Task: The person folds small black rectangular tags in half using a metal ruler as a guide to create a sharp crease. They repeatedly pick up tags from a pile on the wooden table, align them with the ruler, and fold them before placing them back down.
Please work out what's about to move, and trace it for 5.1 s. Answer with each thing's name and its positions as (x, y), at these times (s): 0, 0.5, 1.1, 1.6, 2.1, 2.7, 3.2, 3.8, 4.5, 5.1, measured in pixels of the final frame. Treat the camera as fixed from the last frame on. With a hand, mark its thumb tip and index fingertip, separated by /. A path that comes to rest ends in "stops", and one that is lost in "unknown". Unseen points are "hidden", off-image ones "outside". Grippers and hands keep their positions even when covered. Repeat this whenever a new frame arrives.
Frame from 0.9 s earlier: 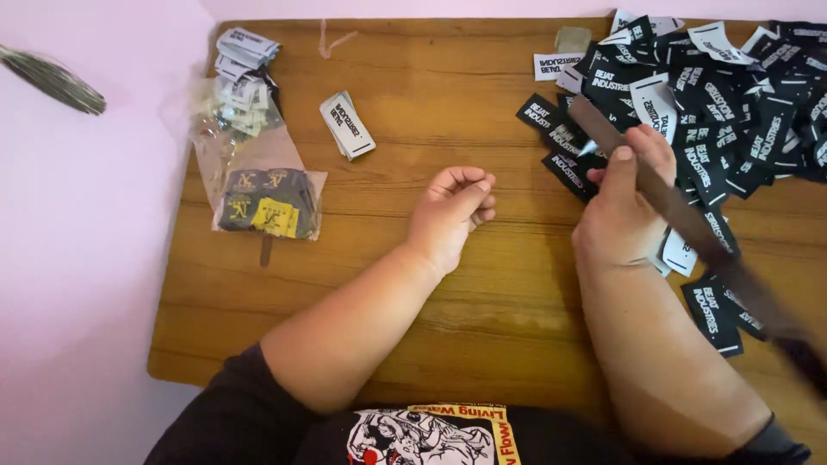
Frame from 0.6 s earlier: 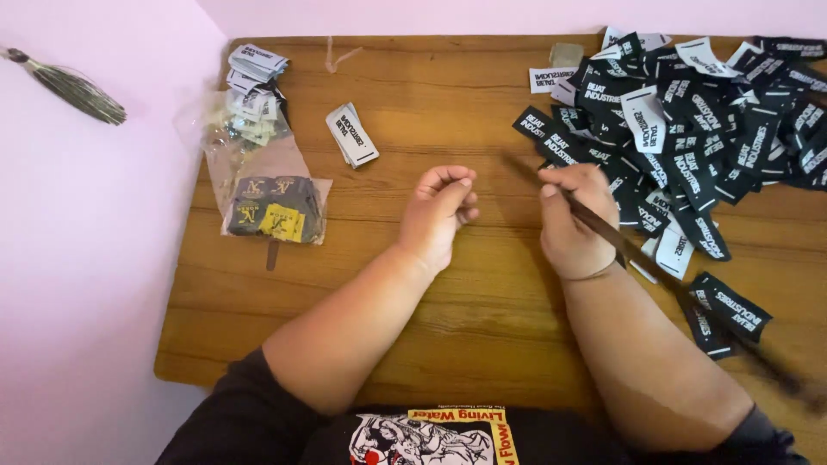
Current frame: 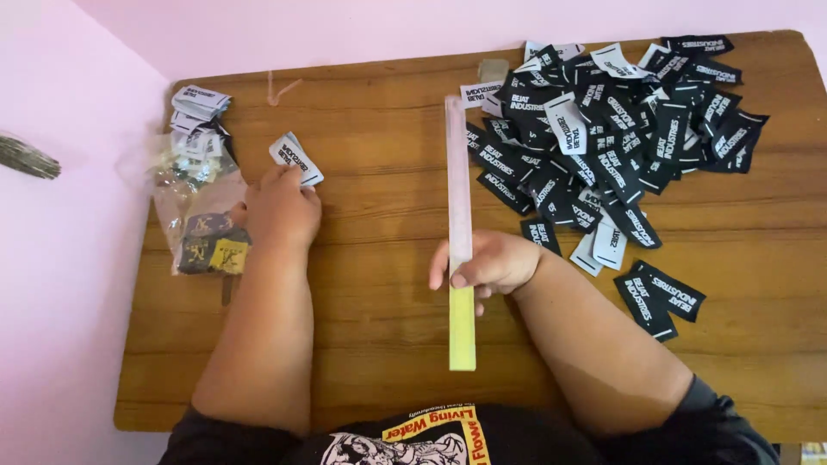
metal ruler: (459, 232) (452, 235) (455, 247) (459, 242) (500, 208) (543, 202) (518, 206) (531, 219) (542, 216) (540, 214)
black fabric tag with white reverse: (295, 159) (295, 159) (296, 157) (287, 150) (329, 164) (418, 224) (417, 218) (417, 216) (430, 206) (430, 206)
left hand: (310, 193)/(300, 172) (304, 186)/(307, 182) (317, 187)/(309, 178) (299, 172)/(299, 168) (298, 161)/(300, 162) (403, 207)/(405, 192) (403, 202)/(398, 188) (405, 198)/(403, 194) (405, 198)/(404, 188) (405, 197)/(404, 185)
right hand: (452, 291)/(432, 287) (444, 304)/(421, 290) (443, 293)/(441, 300) (445, 287)/(434, 288) (447, 224)/(443, 224) (456, 199)/(454, 197) (453, 208)/(437, 194) (428, 219)/(426, 226) (460, 198)/(463, 195) (456, 199)/(459, 206)

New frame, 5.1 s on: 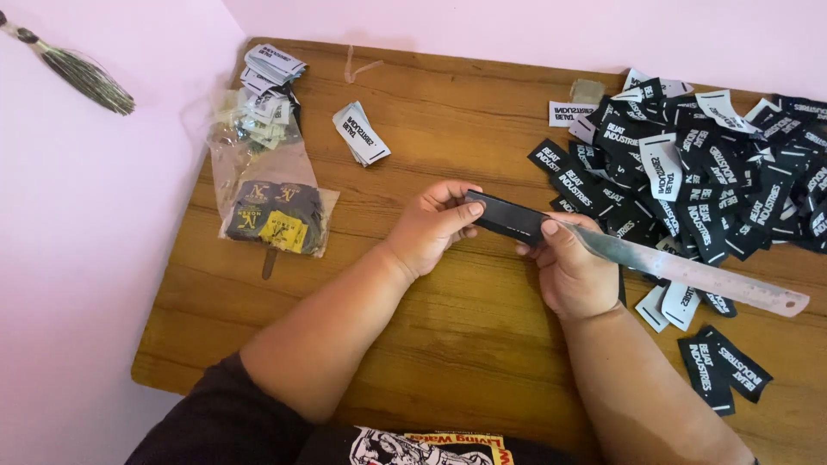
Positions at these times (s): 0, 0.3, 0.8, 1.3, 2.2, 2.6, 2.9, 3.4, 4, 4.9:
metal ruler: (633, 256) (635, 259) (633, 255) (629, 261) (628, 258) (626, 257) (627, 257) (634, 255) (646, 250) (640, 272)
black fabric tag with white reverse: (507, 220) (508, 219) (508, 220) (505, 222) (512, 223) (512, 222) (513, 222) (511, 229) (496, 244) (498, 242)
left hand: (481, 205)/(481, 191) (483, 204)/(482, 192) (482, 204)/(483, 192) (481, 203)/(480, 190) (486, 208)/(486, 196) (484, 208)/(484, 197) (485, 209)/(483, 196) (479, 214)/(481, 194) (487, 232)/(496, 215) (487, 230)/(494, 221)
right hand: (542, 221)/(540, 227) (545, 223)/(536, 233) (546, 221)/(544, 228) (538, 227)/(546, 223) (551, 232)/(560, 229) (548, 235)/(557, 228) (548, 232)/(555, 224) (549, 243)/(551, 234) (529, 245)/(534, 216) (516, 241)/(505, 260)

